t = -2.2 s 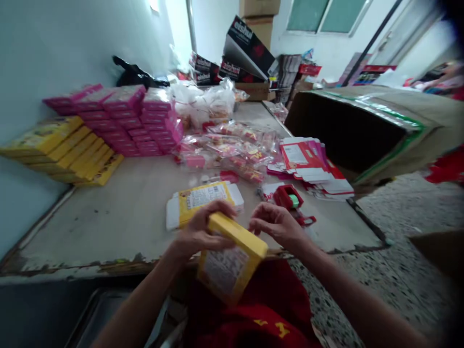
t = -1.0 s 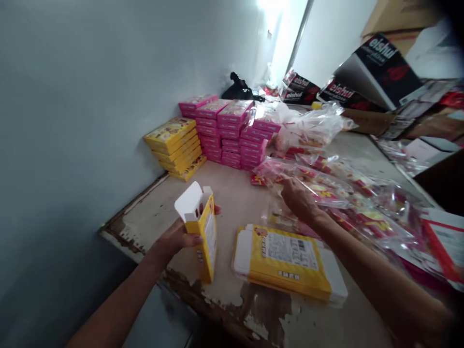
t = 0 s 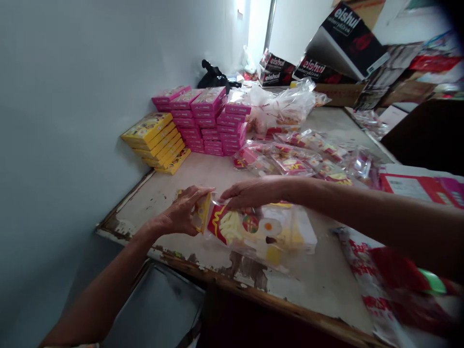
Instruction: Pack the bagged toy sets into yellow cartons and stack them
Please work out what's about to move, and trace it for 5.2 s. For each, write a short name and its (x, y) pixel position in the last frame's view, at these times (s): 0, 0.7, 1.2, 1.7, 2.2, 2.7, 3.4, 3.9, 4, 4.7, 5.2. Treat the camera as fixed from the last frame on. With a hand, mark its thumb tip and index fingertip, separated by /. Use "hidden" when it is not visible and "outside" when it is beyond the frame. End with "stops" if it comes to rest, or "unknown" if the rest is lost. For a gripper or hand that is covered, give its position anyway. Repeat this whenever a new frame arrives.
yellow carton: (201, 213) (201, 214) (196, 213) (187, 213) (163, 209) (162, 214) (155, 225) (153, 229) (156, 229) (276, 318) outside
clear bag of toy food: (248, 230) (244, 217) (232, 212) (203, 200) (169, 194) (171, 204) hidden hidden hidden hidden hidden
left hand: (198, 226)/(213, 191) (200, 232)/(213, 189) (203, 231)/(205, 186) (204, 234)/(206, 196) (167, 209)/(141, 200) (159, 214)/(161, 214) (167, 221)/(161, 214) (163, 209)/(161, 206) (163, 212)/(161, 206) unknown
right hand: (229, 209)/(225, 213) (221, 201)/(225, 185) (225, 168)/(221, 174) (195, 194)/(198, 192) (181, 199)/(189, 178) (184, 204)/(183, 207) (181, 215)/(166, 205) (173, 206)/(165, 201) (173, 205)/(166, 202) (197, 247)/(198, 189) outside

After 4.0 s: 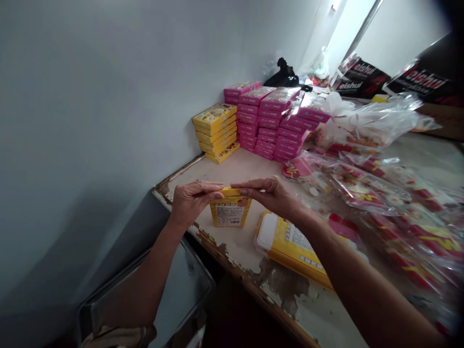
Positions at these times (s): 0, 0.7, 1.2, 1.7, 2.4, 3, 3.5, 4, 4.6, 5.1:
yellow carton: (230, 208) outside hidden hidden hidden hidden (264, 105) (242, 103) (260, 118) (260, 118)
yellow carton: (304, 246) (304, 246) (304, 246) (304, 246) (304, 246) (304, 246) (304, 246) (304, 246) (319, 244) (369, 333)
right hand: (238, 191)/(229, 186) (255, 240)/(272, 184) outside unknown

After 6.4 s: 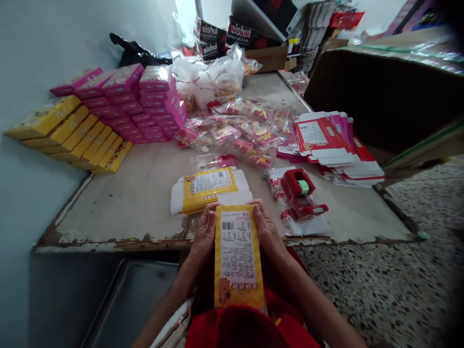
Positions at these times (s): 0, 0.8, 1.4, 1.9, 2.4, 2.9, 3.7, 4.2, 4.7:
yellow carton: (238, 257) (241, 257) (242, 259) (247, 238) (258, 254) (267, 258) (121, 206) (126, 211) (129, 213)
clear bag of toy food: (216, 161) (216, 161) (216, 161) (216, 161) (216, 161) (216, 161) (216, 161) (210, 162) (203, 162)
left hand: (217, 212)/(222, 210) (231, 210)/(228, 212) (240, 223)/(230, 218) (248, 200)/(235, 197) (280, 213)/(270, 214) (301, 218)/(287, 221) (98, 220)/(88, 217) unknown
right hand: (253, 207)/(247, 211) (244, 213)/(246, 211) (271, 235)/(268, 213) (317, 201)/(321, 203) (321, 220)/(325, 228) (304, 226)/(310, 236) (224, 165)/(219, 167) unknown

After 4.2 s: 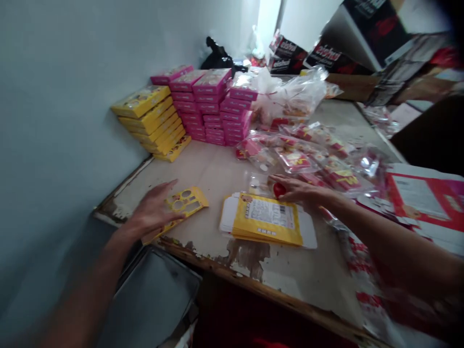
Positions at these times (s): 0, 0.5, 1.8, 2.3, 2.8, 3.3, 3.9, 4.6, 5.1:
yellow carton: (184, 212) (177, 205) (190, 194) (204, 194) (215, 200) (242, 250) (315, 271) (344, 303) (360, 321)
clear bag of toy food: (269, 182) (263, 181) (257, 178) (262, 146) (238, 165) (255, 231) (312, 231) hidden hidden

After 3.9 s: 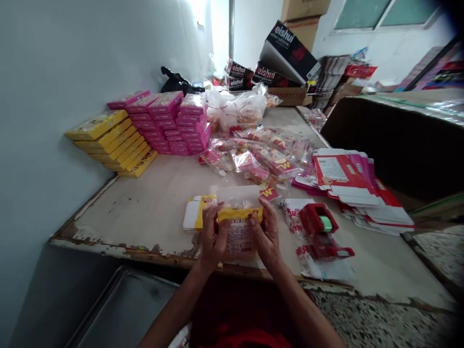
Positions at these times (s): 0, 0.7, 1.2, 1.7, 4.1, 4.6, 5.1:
yellow carton: (239, 230) (244, 240) (247, 245) (250, 242) (111, 156) (94, 110) (91, 114)
yellow carton: (203, 211) (203, 211) (203, 211) (203, 211) (203, 211) (203, 211) (223, 208)
left hand: (227, 219)/(221, 205) (237, 225)/(235, 218) (238, 223)/(237, 220) (245, 224)/(234, 218) (75, 169)/(85, 154) (78, 127)/(83, 118) (229, 215)/(224, 199)
right hand: (252, 218)/(256, 202) (259, 224)/(251, 212) (258, 223)/(254, 216) (305, 237)/(307, 201) unknown

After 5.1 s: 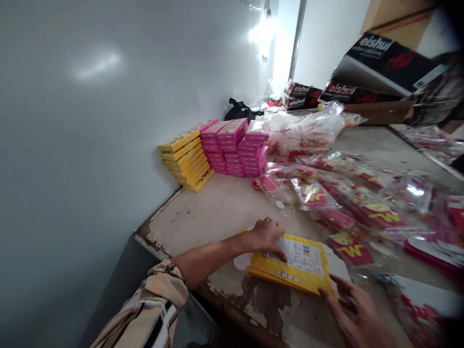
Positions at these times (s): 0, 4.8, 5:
yellow carton: (291, 262) hidden outside
left hand: (290, 264)/(281, 239) (256, 245)/(251, 227) (305, 324)/(297, 275)

